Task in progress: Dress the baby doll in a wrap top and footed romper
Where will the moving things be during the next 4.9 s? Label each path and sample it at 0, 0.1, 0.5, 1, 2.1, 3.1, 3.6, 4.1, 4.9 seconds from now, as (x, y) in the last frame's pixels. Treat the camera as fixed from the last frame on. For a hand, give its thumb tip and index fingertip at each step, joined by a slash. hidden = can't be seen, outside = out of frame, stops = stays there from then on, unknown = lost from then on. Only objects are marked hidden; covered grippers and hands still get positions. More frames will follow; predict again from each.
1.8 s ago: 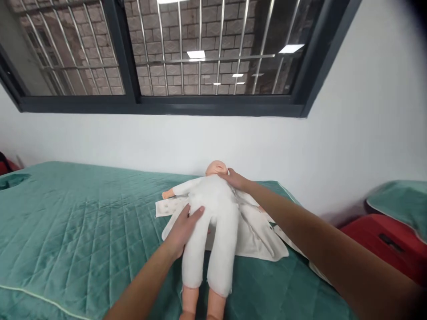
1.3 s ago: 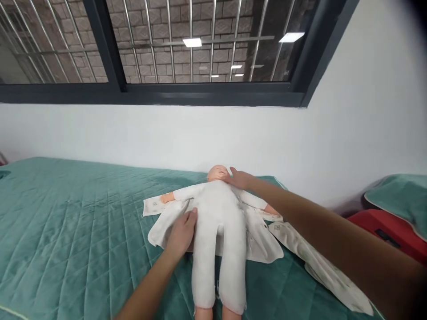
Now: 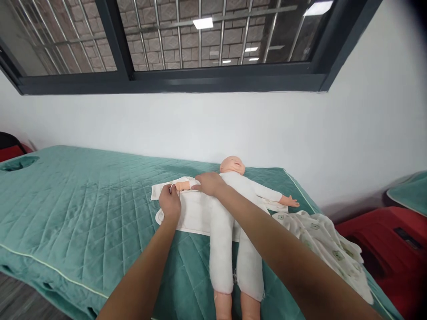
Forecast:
baby doll with white cloth body: (236, 203) (236, 203) (235, 197) (233, 203) (215, 199) (211, 202) (213, 203) (217, 202) (213, 194)
white printed wrap top: (197, 212) (198, 212) (198, 212) (201, 209) (202, 194) (201, 194) (201, 200) (200, 201) (198, 196)
left hand: (172, 186)/(175, 186) (174, 185)/(176, 186) (185, 186)/(186, 188) (182, 187)/(181, 187) (209, 167)/(210, 172) (195, 222)/(197, 224) (163, 192)/(160, 190) (154, 188)/(146, 184) (260, 194)/(259, 191)
right hand: (192, 186)/(198, 183) (192, 188)/(198, 184) (193, 183)/(195, 179) (257, 189)/(256, 192) (225, 188)/(224, 184) (225, 189)/(224, 185) (225, 189)/(224, 185) (231, 191)/(229, 185) (271, 196)/(272, 189)

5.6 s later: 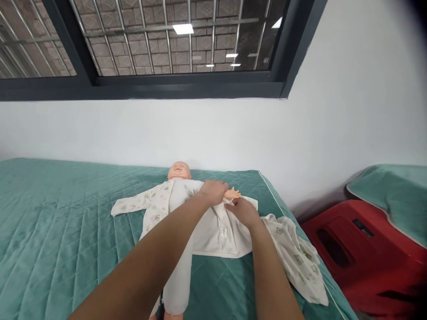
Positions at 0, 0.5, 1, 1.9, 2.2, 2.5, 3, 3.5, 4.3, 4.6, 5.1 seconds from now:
baby doll with white cloth body: (177, 200) (174, 203) (174, 205) (177, 219) stops
white printed wrap top: (213, 228) (217, 221) (213, 222) (165, 215) (166, 214) (180, 197) (173, 209) stops
left hand: (221, 195)/(224, 191) (220, 201)/(224, 198) (218, 200)/(220, 195) (185, 181)/(186, 176) (179, 178)/(183, 178) (177, 178)/(181, 176) (158, 195)/(162, 188) (141, 247)/(146, 227) (133, 248)/(131, 250) (127, 252)/(133, 239) (130, 249)/(136, 239)
right hand: (229, 203)/(235, 207) (250, 190)/(256, 196) (227, 185)/(230, 188) (171, 216)/(164, 199) (181, 208)/(186, 214) (161, 222)/(166, 226) (184, 196)/(184, 200) (212, 209)/(212, 209) (243, 206)/(244, 203) (213, 229)/(225, 207) (198, 249)/(192, 248)

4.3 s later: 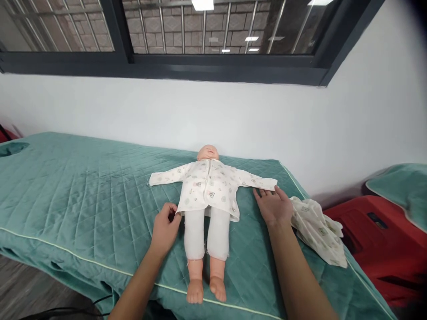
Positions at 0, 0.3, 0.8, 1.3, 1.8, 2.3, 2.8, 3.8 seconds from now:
baby doll with white cloth body: (208, 196) (208, 196) (208, 196) (209, 196) (216, 184) (213, 180) (211, 175) (211, 175)
white printed wrap top: (209, 186) (209, 185) (210, 186) (211, 185) (217, 181) (216, 182) (216, 181) (237, 178)
left hand: (180, 212)/(178, 214) (174, 215)/(178, 206) (177, 212)/(180, 206) (188, 177)/(195, 178) (199, 165)/(206, 167) (160, 163)/(164, 161) (165, 160)/(159, 156) (174, 180)/(175, 180)
right hand: (276, 187)/(276, 185) (250, 203)/(261, 186) (238, 217)/(233, 215) (239, 188)/(236, 184) (238, 172)/(231, 169) (238, 171)/(230, 171) (249, 172)/(249, 182) (252, 182)/(251, 183)

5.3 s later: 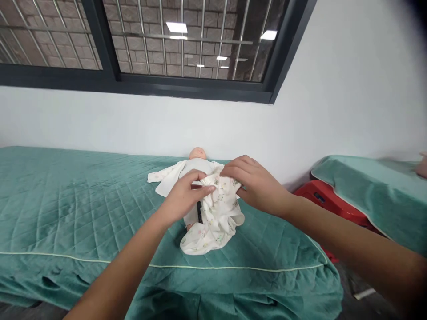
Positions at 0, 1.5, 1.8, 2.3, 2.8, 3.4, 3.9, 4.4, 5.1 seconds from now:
white printed romper pants: (217, 209) (199, 196) (199, 198) (210, 205) (197, 217) (202, 222) (208, 247) (208, 239) (203, 221)
left hand: (215, 186)/(212, 186) (208, 170)/(213, 176) (190, 175)/(192, 177) (207, 198)/(213, 194) (198, 196)/(204, 188) (209, 206)/(214, 204) (214, 226)/(214, 228) (218, 219)/(218, 214) (213, 185)/(212, 186)
right hand: (240, 183)/(219, 178) (206, 139)/(200, 149) (201, 154)/(191, 166) (209, 157)/(201, 166) (201, 174)/(191, 177) (218, 185)/(208, 183) (214, 232)/(209, 227) unknown

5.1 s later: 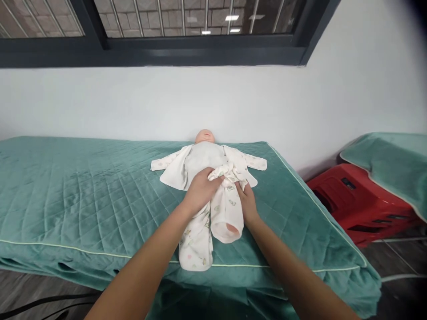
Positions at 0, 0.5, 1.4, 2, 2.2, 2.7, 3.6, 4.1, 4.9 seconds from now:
white printed romper pants: (213, 212) (209, 205) (203, 205) (206, 202) (206, 204) (206, 202) (206, 203) (203, 198) (214, 215)
left hand: (225, 175)/(224, 175) (212, 176)/(211, 172) (196, 171)/(191, 169) (206, 184)/(207, 173) (204, 179)/(205, 177) (200, 173)/(201, 173) (195, 170)/(200, 174) (199, 175)/(204, 175) (204, 203)/(209, 199)
right hand: (235, 180)/(232, 175) (223, 179)/(224, 171) (205, 189)/(194, 177) (207, 172)/(200, 168) (206, 173)/(199, 170) (205, 178)/(197, 172) (203, 187)/(194, 181) (204, 192)/(192, 178) (202, 196)/(203, 196)

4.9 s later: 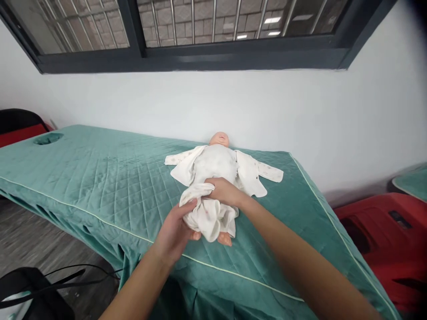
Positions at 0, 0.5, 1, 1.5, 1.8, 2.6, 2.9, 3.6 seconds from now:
white printed romper pants: (209, 213) (210, 228) (205, 224) (204, 216) (203, 209) (209, 199) stops
left hand: (199, 198)/(206, 196) (197, 242)/(196, 234) (192, 226)/(191, 232) (188, 211)/(190, 210) (186, 194)/(189, 190) (193, 185)/(196, 184) (204, 170)/(206, 178) (201, 171)/(198, 171)
right hand: (203, 194)/(205, 194) (206, 204)/(207, 203) (207, 207)/(206, 203) (205, 202)/(204, 201) (205, 194)/(202, 192) (218, 169)/(215, 174) (218, 174)/(215, 177) (225, 170)/(222, 172)

